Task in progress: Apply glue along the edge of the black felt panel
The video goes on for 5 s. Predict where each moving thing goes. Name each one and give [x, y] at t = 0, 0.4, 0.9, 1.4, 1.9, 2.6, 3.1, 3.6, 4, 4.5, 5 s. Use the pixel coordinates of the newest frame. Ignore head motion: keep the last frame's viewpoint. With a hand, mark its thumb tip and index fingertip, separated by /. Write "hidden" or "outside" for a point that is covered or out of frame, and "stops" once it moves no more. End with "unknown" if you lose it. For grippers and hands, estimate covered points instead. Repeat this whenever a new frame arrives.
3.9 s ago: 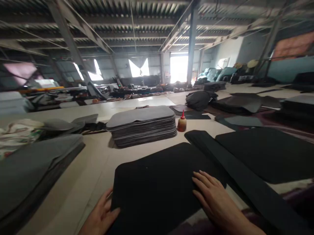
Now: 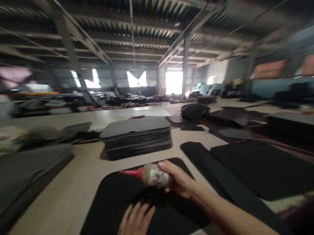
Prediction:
glue bottle with red nozzle: [153, 175] [136, 195] [113, 226] [111, 228] [107, 202] [115, 168] [139, 158] [180, 151] [192, 152] [201, 161] [239, 199]
right hand: [158, 165]/[155, 170] [135, 195]/[139, 181] [113, 225]/[115, 209] [110, 229]/[110, 216] [107, 202]/[105, 193] [114, 167]/[116, 161] [139, 156]/[139, 152] [180, 150]/[180, 146] [192, 151]/[192, 145] [203, 160]/[199, 154] [239, 198]/[233, 185]

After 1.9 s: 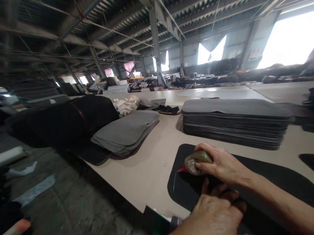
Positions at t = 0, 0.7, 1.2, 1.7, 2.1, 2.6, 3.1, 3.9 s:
glue bottle with red nozzle: [196, 163] [198, 139] [226, 140] outside outside outside hidden [271, 226]
left hand: outside/[250, 208] outside/[251, 207] outside/[249, 206] [219, 197]/[221, 185] [214, 188]/[213, 172] [215, 189]/[203, 163] [216, 187]/[204, 163] [200, 162]/[203, 158]
right hand: [199, 163]/[195, 155] [199, 138]/[200, 134] [228, 139]/[228, 134] outside outside outside unknown

